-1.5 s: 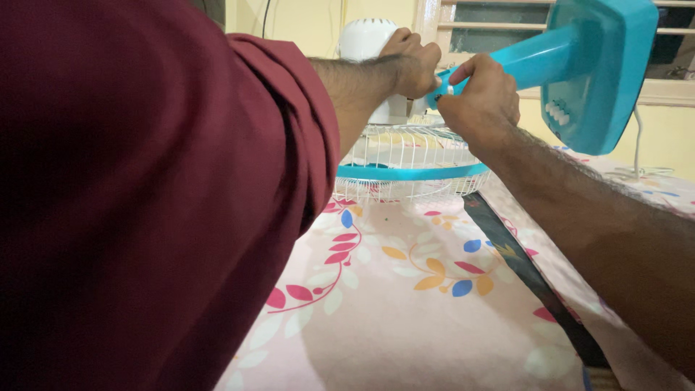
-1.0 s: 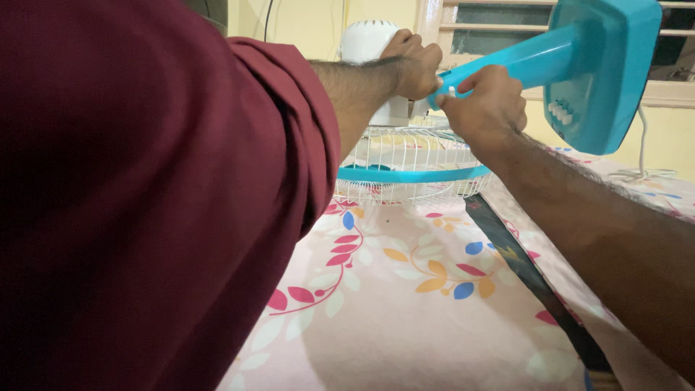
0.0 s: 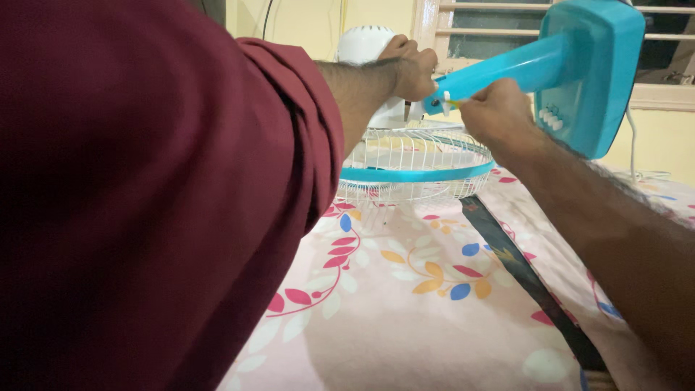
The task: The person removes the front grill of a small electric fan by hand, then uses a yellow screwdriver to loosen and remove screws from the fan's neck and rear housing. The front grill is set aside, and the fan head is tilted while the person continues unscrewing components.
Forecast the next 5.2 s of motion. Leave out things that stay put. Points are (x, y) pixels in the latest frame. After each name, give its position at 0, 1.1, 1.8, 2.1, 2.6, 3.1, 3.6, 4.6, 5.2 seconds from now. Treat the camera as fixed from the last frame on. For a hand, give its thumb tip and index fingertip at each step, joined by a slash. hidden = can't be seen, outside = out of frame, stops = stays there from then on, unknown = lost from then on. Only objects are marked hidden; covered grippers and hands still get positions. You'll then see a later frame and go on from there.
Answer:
yellow screwdriver: (456, 104) (446, 105) (446, 106) (449, 110) (449, 114) (449, 117) (506, 61) (489, 49) (491, 57)
left hand: (431, 86)/(426, 69) (435, 89)/(426, 68) (433, 89)/(425, 67) (433, 87)/(425, 67) (435, 90)/(427, 68) (438, 105)/(432, 94) (423, 114)/(425, 91) (400, 122)/(425, 66) (412, 125)/(447, 84)
right hand: (462, 104)/(466, 105) (454, 108)/(469, 119) (452, 112)/(464, 116) (453, 115)/(462, 111) (445, 101)/(476, 95) (449, 123)/(461, 125) (512, 81)/(516, 86) (502, 111)/(505, 58) (508, 118)/(506, 74)

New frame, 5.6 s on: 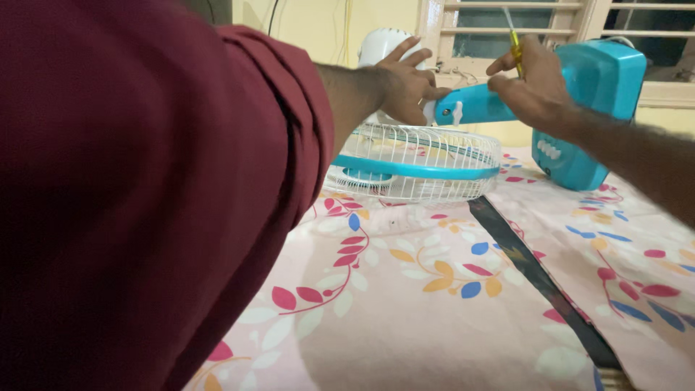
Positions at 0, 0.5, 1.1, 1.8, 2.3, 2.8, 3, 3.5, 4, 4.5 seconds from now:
teal and white table fan: (435, 124) (437, 128) (436, 126) (438, 130) (434, 126) (434, 129) (433, 123) (434, 123) (434, 119) (429, 96)
yellow screwdriver: (516, 46) (507, 98) (465, 123) (459, 122) (475, 108) (501, 70) (478, 85) (473, 92) (476, 80) (478, 56)
left hand: (420, 129)/(449, 94) (421, 130)/(455, 94) (417, 129)/(456, 94) (430, 133)/(433, 86) (433, 127)/(432, 91) (434, 122)/(430, 79) (451, 192)/(426, 119) (401, 204)/(444, 131) (384, 165)/(433, 113) (344, 151)/(412, 63)
right hand: (497, 87)/(506, 70) (502, 115)/(497, 121) (472, 130)/(486, 125) (465, 129)/(481, 127) (483, 106)/(491, 97) (495, 120)/(512, 81) (497, 126)/(493, 90) (487, 132)/(480, 94) (473, 125)/(488, 89) (477, 122)/(483, 68)

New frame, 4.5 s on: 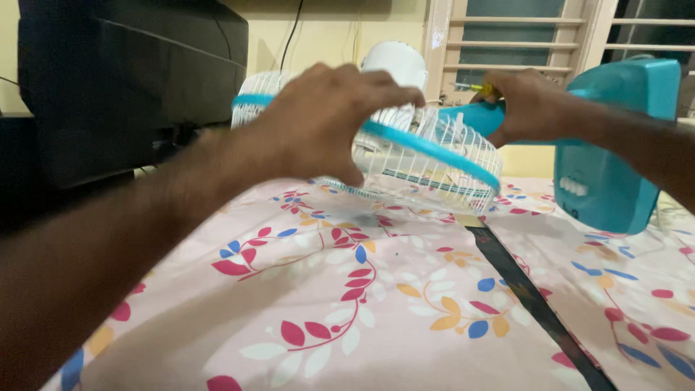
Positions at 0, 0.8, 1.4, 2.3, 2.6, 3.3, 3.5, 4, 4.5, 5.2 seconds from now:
teal and white table fan: (434, 128) (445, 165) (443, 159) (443, 159) (443, 158) (443, 159) stops
yellow screwdriver: (481, 89) (489, 109) (510, 104) (487, 145) (488, 148) (472, 154) stops
left hand: (353, 182)/(418, 102) (461, 164)/(440, 139) (435, 153)/(457, 131) (452, 143)/(439, 134) (450, 143)/(444, 135) (430, 139)/(457, 126) (432, 141)/(457, 134) (426, 143)/(458, 133) (426, 142)/(450, 135) (425, 146)/(452, 133)
right hand: (482, 151)/(486, 100) (489, 164)/(491, 116) (502, 114)/(499, 121) (509, 148)/(503, 154) (498, 162)/(506, 152) (484, 162)/(499, 164) (480, 164)/(500, 167) (477, 160)/(497, 164) stops

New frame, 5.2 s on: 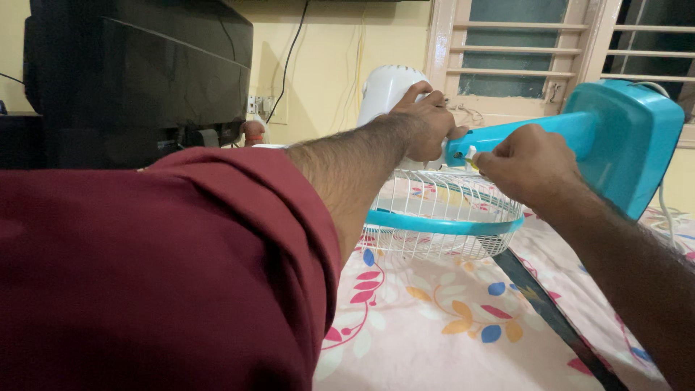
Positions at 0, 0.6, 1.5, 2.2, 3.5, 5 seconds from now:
yellow screwdriver: (472, 161) (470, 159) (465, 156) (485, 170) (479, 156) (504, 136)
left hand: (426, 150)/(454, 137) (430, 147)/(458, 136) (443, 145)/(452, 137) (447, 140)/(444, 134) (360, 145)/(339, 130) (336, 279)/(343, 179)
right hand: (479, 165)/(495, 172) (474, 168)/(486, 164) (468, 169)/(485, 165) (498, 178)/(515, 181) (494, 164)/(497, 171) (503, 189)/(504, 132)

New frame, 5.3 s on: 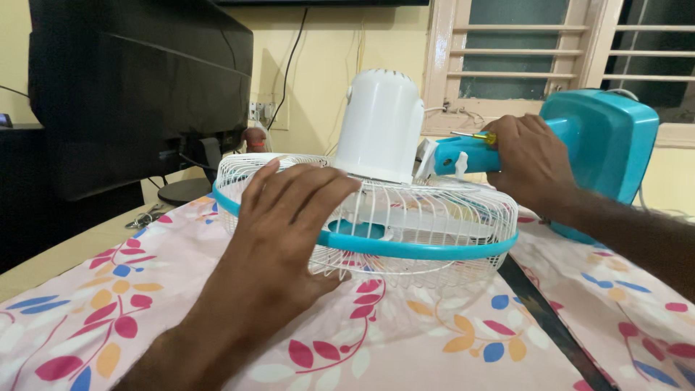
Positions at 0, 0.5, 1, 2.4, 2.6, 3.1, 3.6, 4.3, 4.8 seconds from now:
yellow screwdriver: (485, 137) (483, 121) (499, 134) (473, 177) (481, 178) (466, 169) stops
left hand: (350, 286)/(352, 185) (364, 283)/(381, 188) (424, 271)/(390, 189) (369, 159)/(337, 152) (370, 161)/(337, 152) (378, 157)/(347, 156) (378, 154)/(352, 162) (373, 153)/(340, 152) (376, 157)/(343, 156)
right hand: (487, 175)/(491, 135) (485, 163)/(491, 140) (497, 147)/(495, 156) (497, 179)/(504, 174) (500, 188)/(507, 181) (486, 176)/(500, 172) (476, 179)/(496, 177) (476, 173)/(494, 178) (474, 177)/(495, 170)

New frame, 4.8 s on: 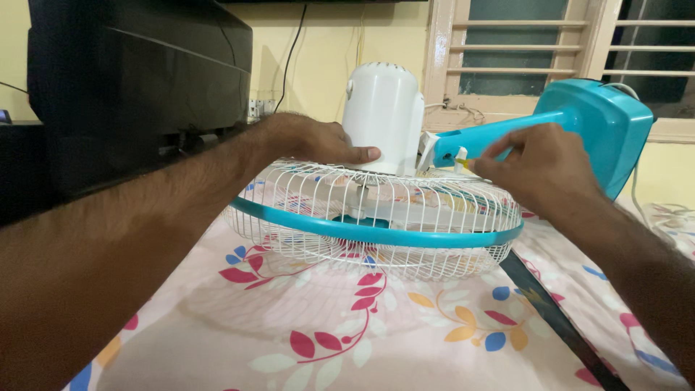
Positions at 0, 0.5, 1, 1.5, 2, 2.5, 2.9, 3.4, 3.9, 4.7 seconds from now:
right hand: (474, 171)/(496, 164) (464, 175)/(482, 165) (474, 173)/(485, 166) (483, 149)/(487, 153) (481, 172)/(489, 171) (472, 159)/(489, 170) (467, 153)/(492, 157) (476, 168)/(486, 166) (468, 151)/(492, 164) (462, 157)/(476, 175)

